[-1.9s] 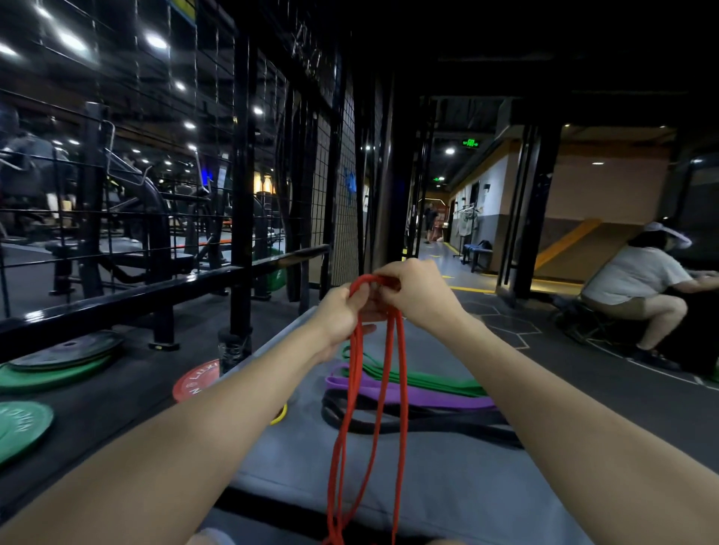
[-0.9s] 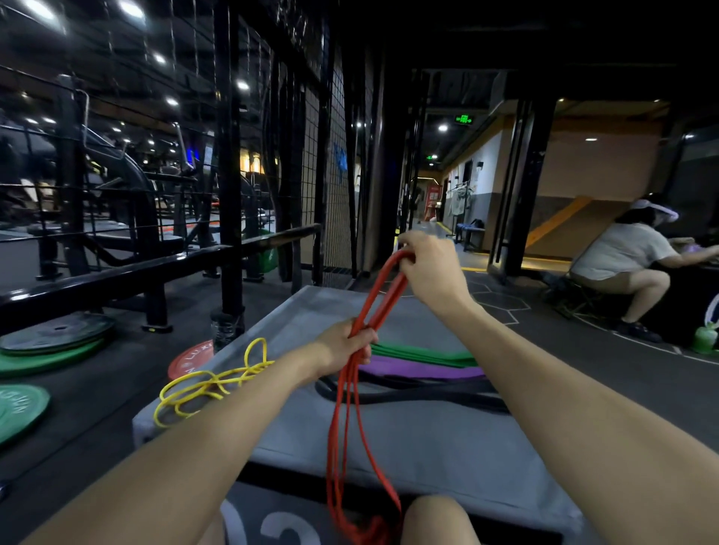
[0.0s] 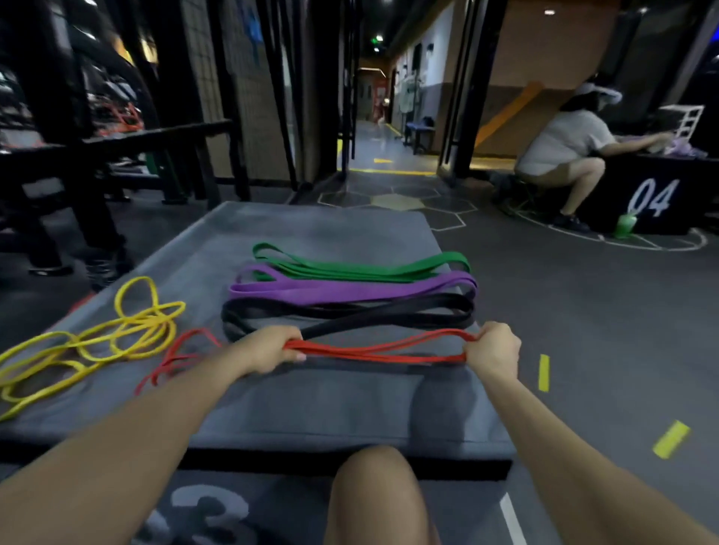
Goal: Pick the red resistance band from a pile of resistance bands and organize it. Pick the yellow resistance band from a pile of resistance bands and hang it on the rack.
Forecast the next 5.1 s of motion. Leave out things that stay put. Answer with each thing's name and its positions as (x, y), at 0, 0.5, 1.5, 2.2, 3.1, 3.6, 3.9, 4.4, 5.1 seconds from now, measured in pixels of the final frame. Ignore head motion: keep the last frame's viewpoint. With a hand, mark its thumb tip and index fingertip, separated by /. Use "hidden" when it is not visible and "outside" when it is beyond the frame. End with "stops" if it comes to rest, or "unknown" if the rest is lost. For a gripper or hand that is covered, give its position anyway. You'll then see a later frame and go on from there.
red resistance band: (320, 349) (335, 344) (325, 341) (305, 339) stops
yellow resistance band: (92, 343) (92, 343) (92, 343) (92, 343) (107, 347) (78, 358) (67, 355) (67, 389) (112, 271)
left hand: (303, 356)/(298, 349) (319, 347)/(320, 335) (225, 352)/(230, 335) (209, 349)/(207, 326) (60, 394)/(57, 394) outside outside outside outside
right hand: (477, 349)/(473, 348) (456, 328)/(450, 315) (333, 340)/(333, 330) (300, 351)/(301, 326) (113, 362)/(109, 347) (52, 372)/(38, 368) (2, 350)/outside outside outside

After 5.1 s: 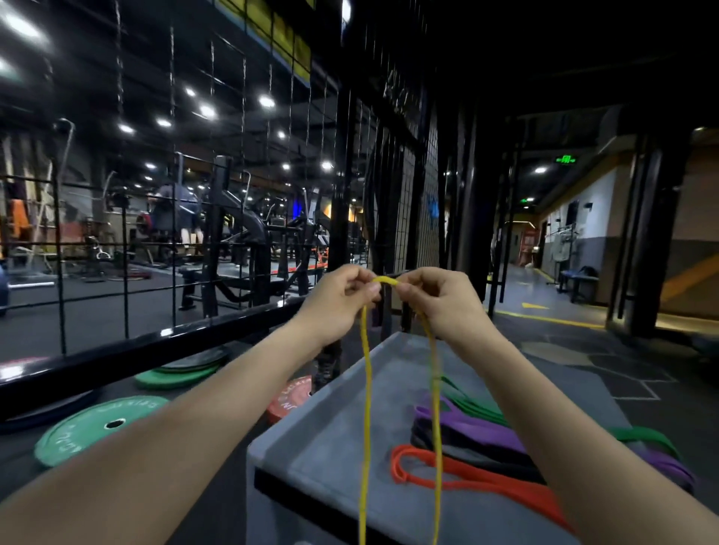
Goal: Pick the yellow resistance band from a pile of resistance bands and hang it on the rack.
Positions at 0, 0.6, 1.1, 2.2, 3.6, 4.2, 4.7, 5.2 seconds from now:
yellow resistance band: (388, 382) (403, 354) (406, 340) (432, 425) (429, 459) (410, 415) (418, 443) (433, 462)
left hand: (376, 283)/(380, 282) (409, 220)/(416, 218) (389, 196)/(396, 191) (369, 298)/(370, 302) (398, 342)/(401, 342) (378, 304)/(388, 320) (417, 357)/(420, 363) (433, 378)/(442, 379)
right hand: (395, 283)/(394, 290) (400, 260)/(400, 265) (400, 279)/(391, 280) (409, 325)/(412, 338) (432, 351)/(433, 364) (434, 346)/(438, 355) (431, 324)/(429, 333) (431, 330)/(424, 335)

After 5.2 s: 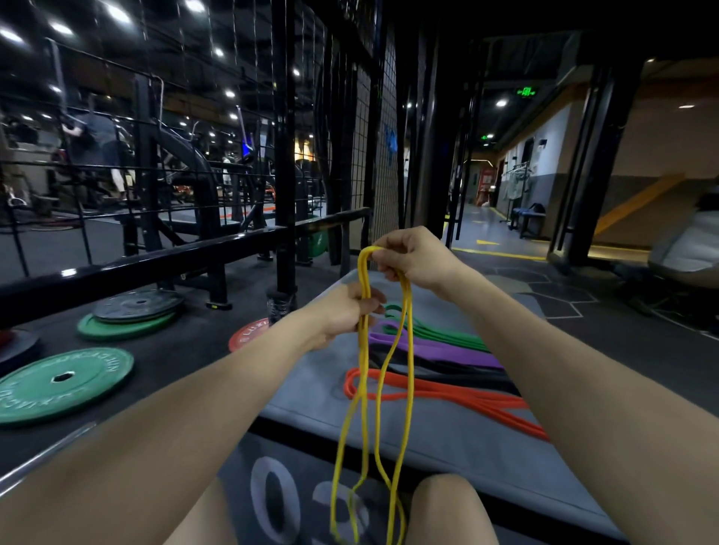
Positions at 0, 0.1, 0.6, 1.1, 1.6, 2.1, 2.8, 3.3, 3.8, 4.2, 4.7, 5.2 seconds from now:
yellow resistance band: (377, 376) (374, 376) (390, 386) (352, 385) (300, 347) (290, 346) (308, 324) (248, 344) (80, 267) outside outside outside
left hand: (377, 301)/(386, 301) (378, 300)/(388, 298) (401, 315)/(414, 319) (378, 339)/(384, 354) (324, 328)/(326, 342) (337, 306)/(332, 329) (283, 331)/(280, 352) (256, 277)/(257, 301) (7, 200)/(33, 236) outside outside outside
right hand: (374, 252)/(368, 258) (373, 250)/(368, 256) (369, 259)/(367, 267) (410, 258)/(405, 266) (407, 315)/(416, 297) (350, 308)/(339, 311) (369, 308)/(368, 313) (266, 318)/(269, 299) (103, 242)/(104, 259) outside outside outside

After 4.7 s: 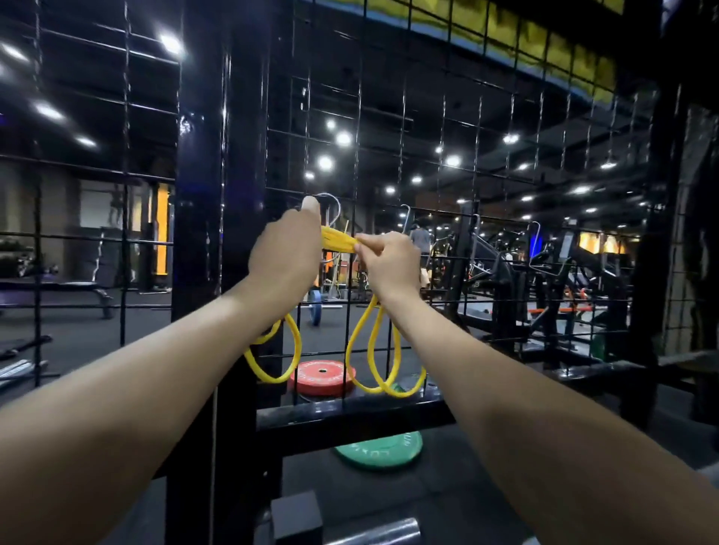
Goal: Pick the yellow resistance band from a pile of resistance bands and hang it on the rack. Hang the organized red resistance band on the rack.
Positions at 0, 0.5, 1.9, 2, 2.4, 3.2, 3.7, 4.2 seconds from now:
yellow resistance band: (337, 247) (326, 268) (328, 335) (334, 341) (316, 351) hidden hidden hidden
left hand: (297, 223)/(305, 219) (306, 255)/(293, 261) (310, 342)/(307, 289) (321, 355)/(323, 316) (525, 436)/(523, 402) outside outside outside
right hand: (358, 240)/(358, 233) (344, 261)/(343, 253) (336, 347)/(361, 292) (348, 355)/(370, 301) (556, 447)/(553, 447) outside outside outside

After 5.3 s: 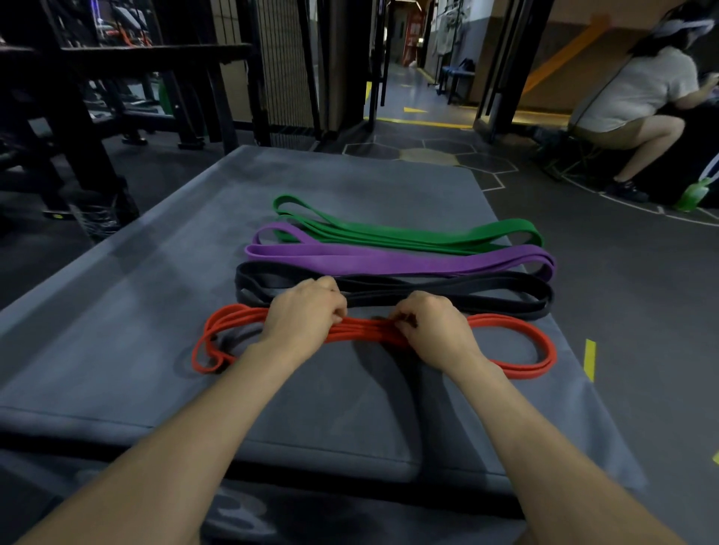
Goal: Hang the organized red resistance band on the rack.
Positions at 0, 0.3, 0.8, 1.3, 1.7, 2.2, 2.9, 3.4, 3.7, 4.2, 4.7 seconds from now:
red resistance band: (371, 329) (371, 333) (369, 330) (368, 331) (350, 303) (114, 194) hidden hidden hidden hidden hidden
left hand: (340, 311)/(346, 310) (331, 313)/(346, 312) (334, 309)/(347, 307) (344, 329)/(347, 314) (314, 321)/(311, 306) outside unknown
right hand: (400, 319)/(387, 315) (400, 329)/(384, 326) (390, 338)/(383, 322) (394, 332)/(386, 315) (379, 304)/(372, 284) (56, 179)/(37, 165) unknown

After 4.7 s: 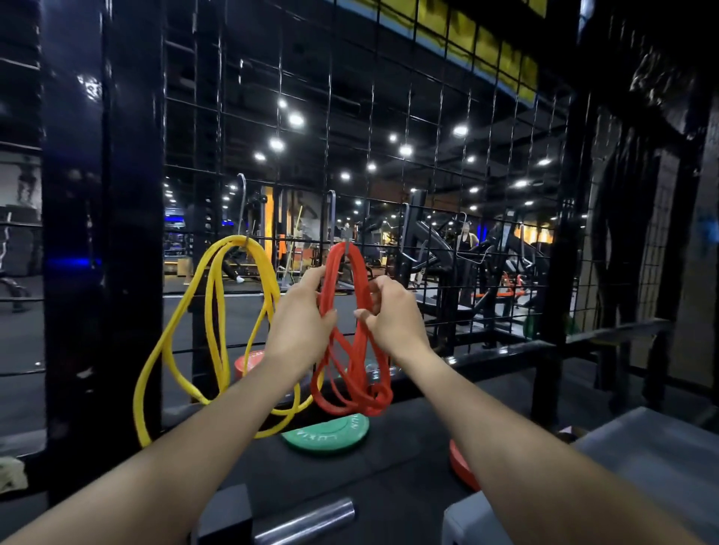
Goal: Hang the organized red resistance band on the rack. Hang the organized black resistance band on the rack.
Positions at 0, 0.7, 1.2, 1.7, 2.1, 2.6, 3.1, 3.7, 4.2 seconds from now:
red resistance band: (351, 326) (343, 306) stops
left hand: (332, 305)/(330, 259) (358, 354)/(371, 317) (617, 513)/(615, 483) outside outside outside outside outside outside
right hand: (355, 308)/(363, 293) (401, 347)/(407, 326) outside/(670, 528) outside outside outside outside outside outside

